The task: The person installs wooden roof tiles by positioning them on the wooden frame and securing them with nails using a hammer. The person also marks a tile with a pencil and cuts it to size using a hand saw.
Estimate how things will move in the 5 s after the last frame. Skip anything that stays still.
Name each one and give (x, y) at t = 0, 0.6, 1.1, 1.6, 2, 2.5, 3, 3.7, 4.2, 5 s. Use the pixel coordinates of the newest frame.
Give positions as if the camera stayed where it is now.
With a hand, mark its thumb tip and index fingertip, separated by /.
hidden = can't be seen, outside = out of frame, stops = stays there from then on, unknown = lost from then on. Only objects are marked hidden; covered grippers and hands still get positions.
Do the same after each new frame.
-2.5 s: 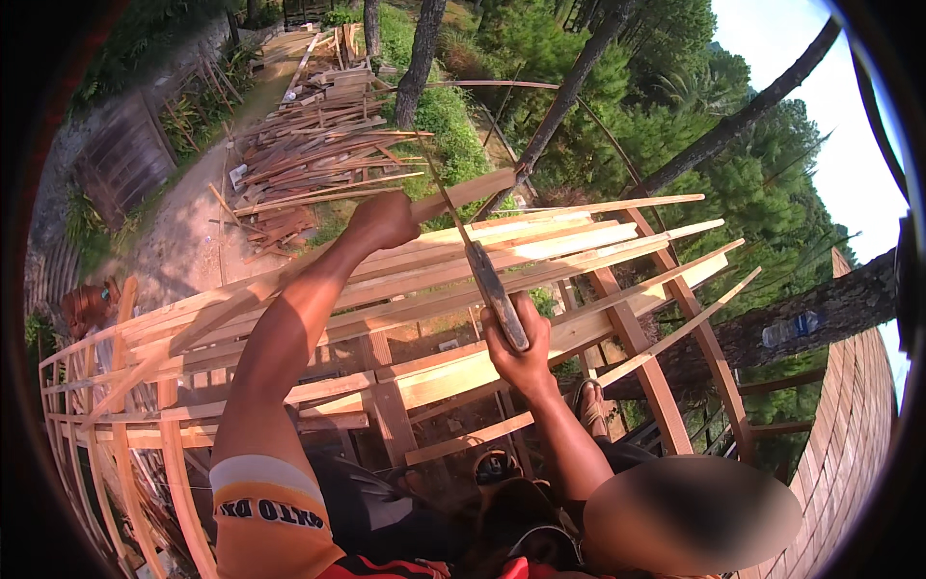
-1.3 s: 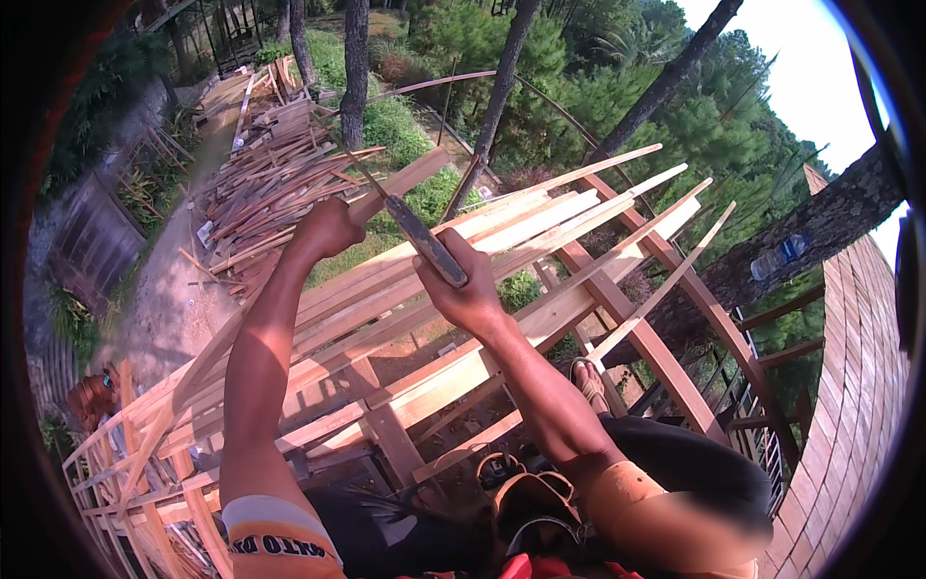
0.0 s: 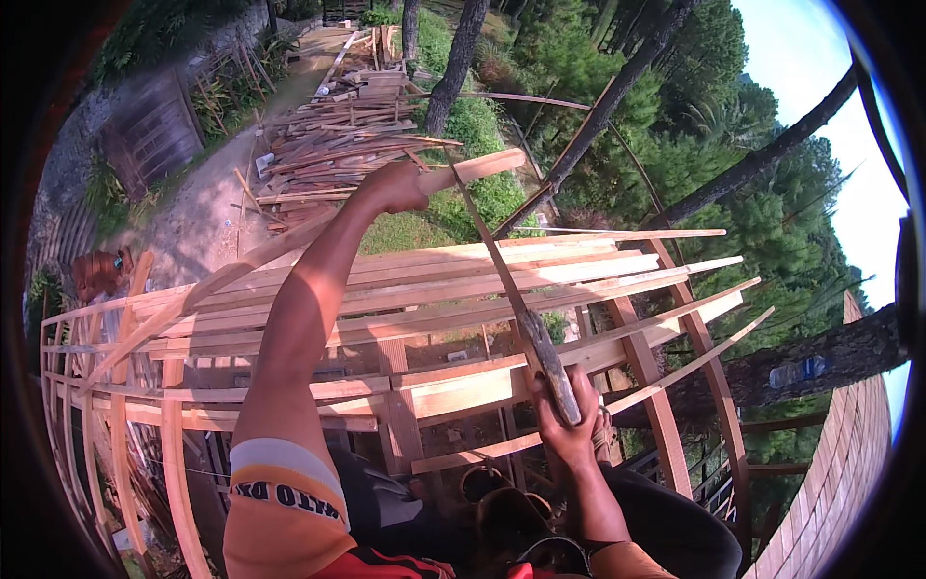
hand saw: (518, 307) (515, 247) (506, 251) (503, 322) (507, 331) (502, 323) (504, 267) (491, 328) (507, 263) (502, 281)
long wooden batten: (249, 262) (277, 312) (276, 297) (267, 255) (267, 252) (280, 271) (287, 288) (268, 267) (297, 297) (269, 310)
left hand: (425, 216)/(414, 205) (455, 265)/(442, 255) (446, 245)/(432, 232) (411, 217)/(398, 206) (416, 216)/(404, 206) (429, 242)/(418, 229) (436, 244)/(426, 232) (415, 228)/(407, 218) (439, 248)/(429, 236) (437, 269)/(423, 259)
right hand: (529, 362)/(542, 367) (518, 316)/(528, 319) (510, 319)/(523, 324) (513, 377)/(524, 375) (512, 383)/(524, 382) (511, 371)/(523, 371) (506, 332)/(518, 332) (508, 378)/(518, 374) (514, 335)/(524, 333) (513, 344)/(525, 350)

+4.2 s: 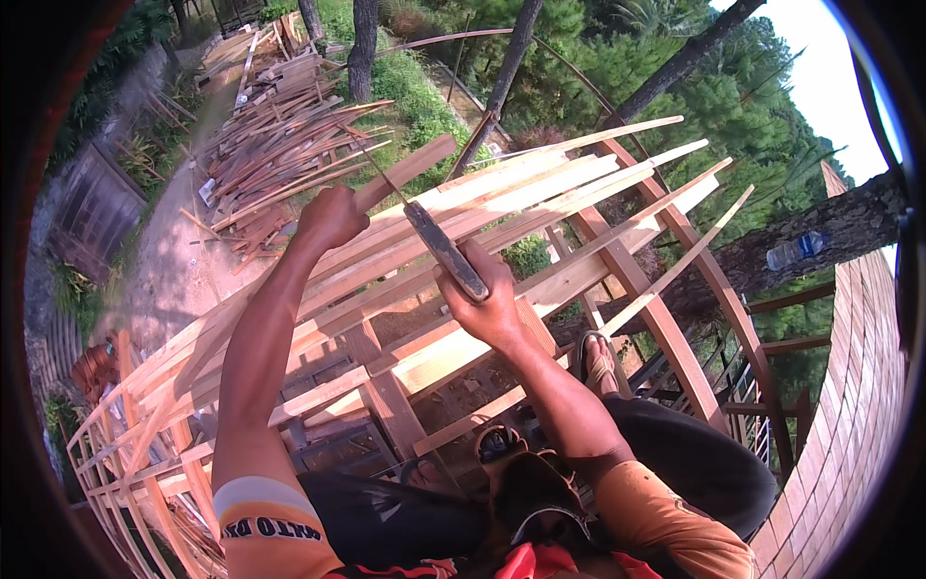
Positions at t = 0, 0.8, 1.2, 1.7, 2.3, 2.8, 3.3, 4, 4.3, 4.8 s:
hand saw: (415, 214) (417, 236) (415, 285) (448, 262) (353, 301) stops
long wooden batten: (231, 327) (212, 352) (188, 359) (225, 376) (248, 443) (269, 443) (282, 460) (285, 486) (279, 477) (273, 486)
left hand: (350, 220)/(339, 211) (356, 242)/(340, 236) (334, 238)/(320, 231) (381, 300)/(354, 292) (432, 371)/(422, 356) (423, 370)/(417, 361) (437, 396)/(426, 385) (474, 405)/(441, 404) (461, 396)/(437, 382) (431, 412)/(418, 398)
right hand: (448, 292)/(458, 285) (450, 302)/(466, 304) (451, 328)/(460, 322) (472, 302)/(483, 290) (423, 289)/(403, 283) (412, 287)/(398, 275) (382, 352)/(373, 335) (384, 405)/(398, 419) (386, 399)/(399, 409) (369, 405)/(379, 420)

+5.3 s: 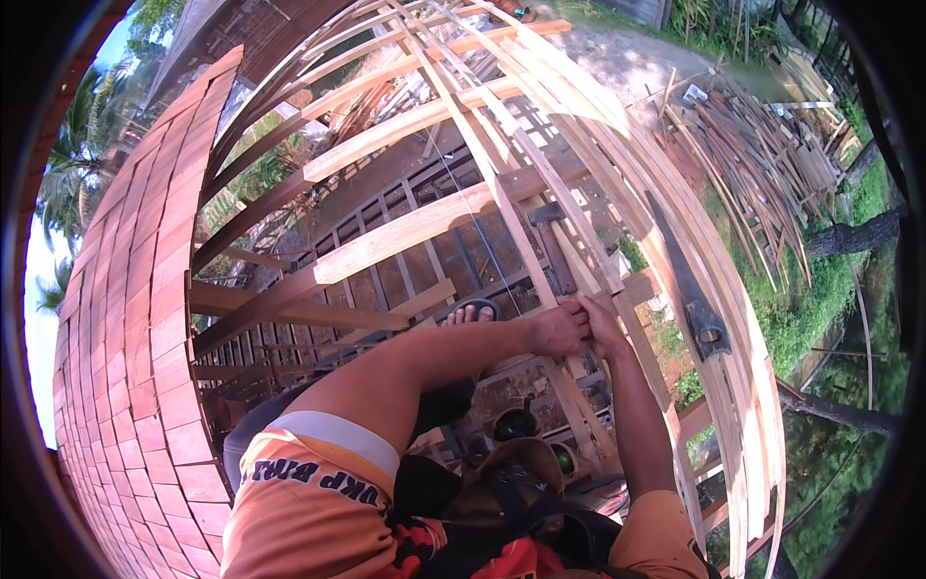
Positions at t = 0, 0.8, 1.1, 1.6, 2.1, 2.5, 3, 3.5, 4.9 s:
long wooden batten: (495, 188) (503, 179) (491, 182) (494, 212) (497, 208) (492, 190) stops
hammer with wooden handle: (551, 239) (551, 239) (551, 239) (551, 239) (551, 239) (551, 239) (551, 239) (552, 234) (660, 240)
left hand: (564, 352)/(581, 342) (572, 362)/(585, 337) (567, 357)/(581, 340) (533, 323)/(545, 306) (533, 321)/(545, 303) (473, 357)/(491, 331) (435, 346)/(429, 334) (445, 333)/(445, 328) (518, 486)/(529, 484)
right hand: (579, 293)/(558, 300) (596, 296)/(572, 305) (588, 305)/(568, 311) (594, 298)/(587, 299) (605, 305)/(603, 297) (559, 319)/(560, 310) (566, 298)/(570, 289) (555, 279)/(561, 255) (642, 291)/(657, 285)

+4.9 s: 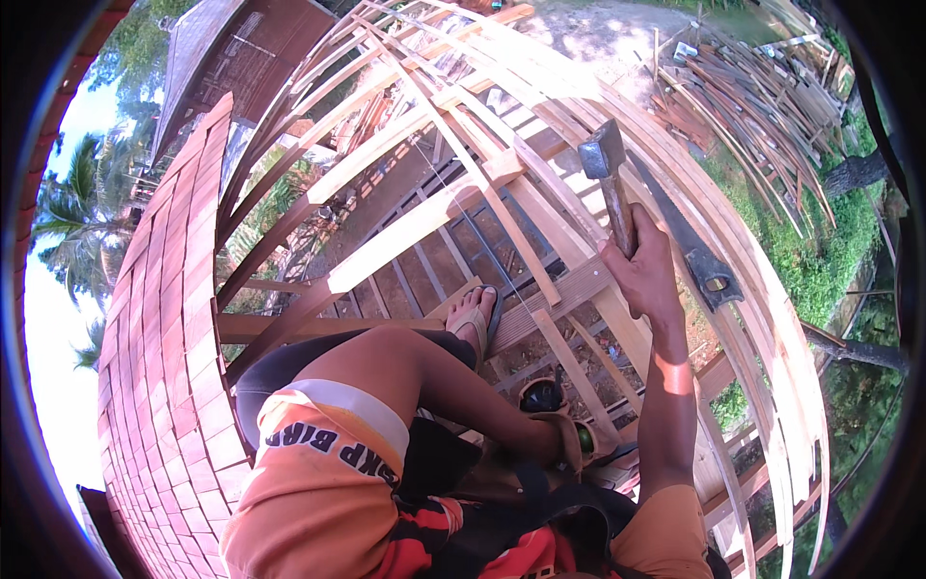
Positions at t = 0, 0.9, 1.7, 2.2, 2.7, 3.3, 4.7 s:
long wooden batten: (482, 182) (482, 182) (498, 214) (496, 210) (499, 210) (501, 220) (479, 183)
hammer with wooden handle: (612, 188) (582, 247) (574, 264) (570, 282) (563, 293) (549, 263) (570, 271)
small nail: hidden (514, 281) (553, 280) (553, 287) (550, 291) (551, 293) hidden
left hand: (540, 465)/(552, 463) (514, 280)/(519, 277) (552, 287)/(550, 280) (553, 295)/(548, 290) (552, 294)/(547, 289) (552, 299)/(546, 294) (531, 275)/(544, 262)
right hand: (607, 242)/(625, 235) (591, 293)/(603, 286) (586, 306)/(602, 290) (590, 318)/(595, 289) (582, 330)/(588, 298) (571, 310)/(581, 275) (559, 311)/(578, 296)

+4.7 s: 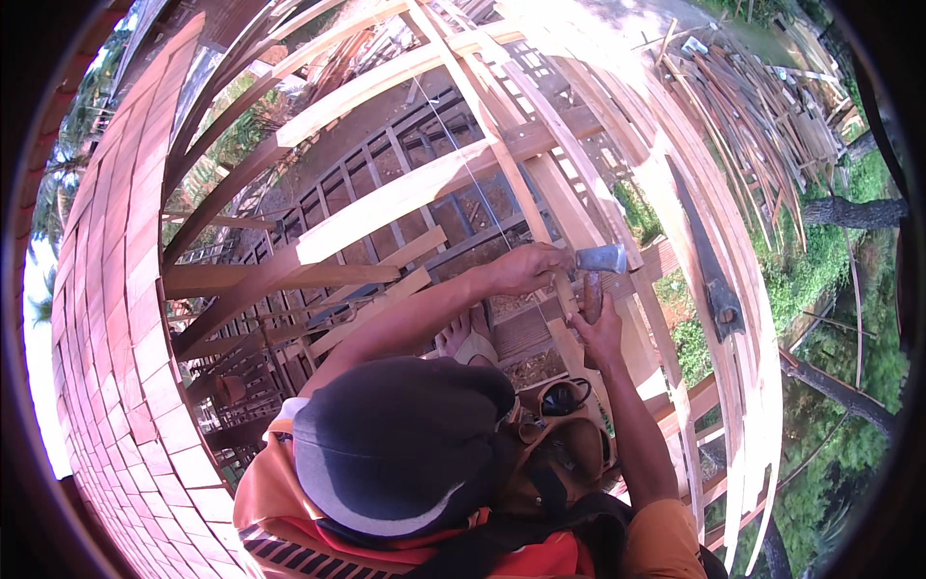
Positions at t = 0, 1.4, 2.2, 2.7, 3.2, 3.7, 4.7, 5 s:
long wooden batten: (501, 152) (479, 177) (479, 177) (482, 173) (451, 120) (451, 121) (471, 177) (483, 179)
hammer with wooden handle: (595, 278) (578, 280) (571, 283) (577, 283) (576, 285) (580, 285) (572, 282) (579, 286)
left hand: (550, 274)/(567, 262) (494, 151)/(481, 141) (495, 152)/(480, 140) (496, 157)/(484, 148) (498, 162)/(482, 150) (500, 165)/(486, 153) (497, 158)/(479, 151) (500, 159)/(479, 153)
right hand: (570, 314)/(590, 300) (558, 322)/(573, 300) (548, 329)/(575, 308) stops

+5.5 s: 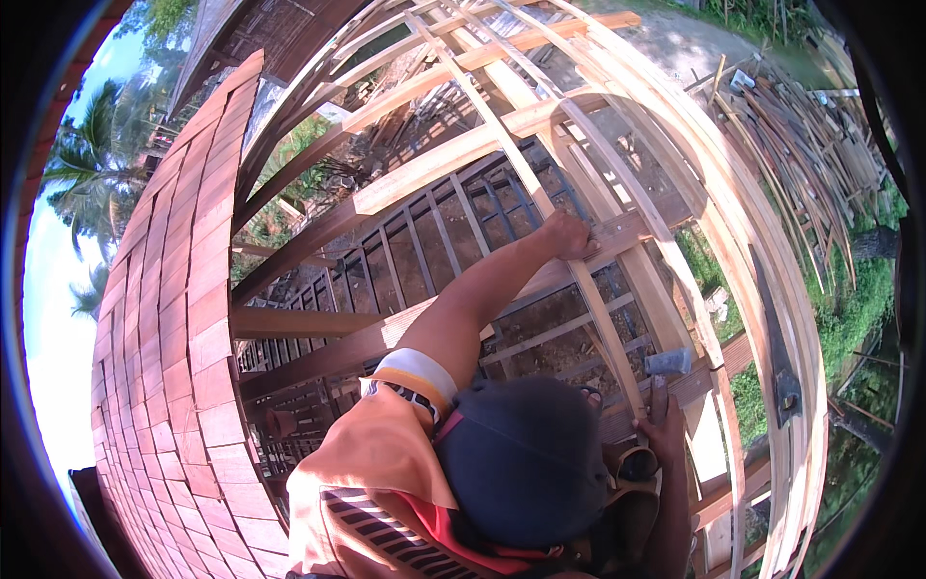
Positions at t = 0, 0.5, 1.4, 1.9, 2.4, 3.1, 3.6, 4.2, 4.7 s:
long wooden batten: (547, 207) (541, 207) (566, 263) (568, 264) (566, 266) (572, 267) stops
hammer with wooden handle: (663, 378) (659, 377) (663, 414) (669, 424) (751, 478) (658, 439) (651, 431) (655, 410) (664, 417)
left hand: (597, 248)/(576, 239) (592, 245)/(572, 237) (587, 236)/(571, 225) (584, 238)/(573, 226) (579, 240)/(573, 227) (590, 235)/(575, 225) stops
right hand: (636, 424)/(660, 399) (633, 423)/(656, 401) (656, 442)/(658, 442) (660, 445)/(678, 427) (692, 460)/(706, 442) (661, 446)/(668, 434) (652, 446)/(662, 443) (669, 433)/(679, 418) (667, 443)/(682, 426)

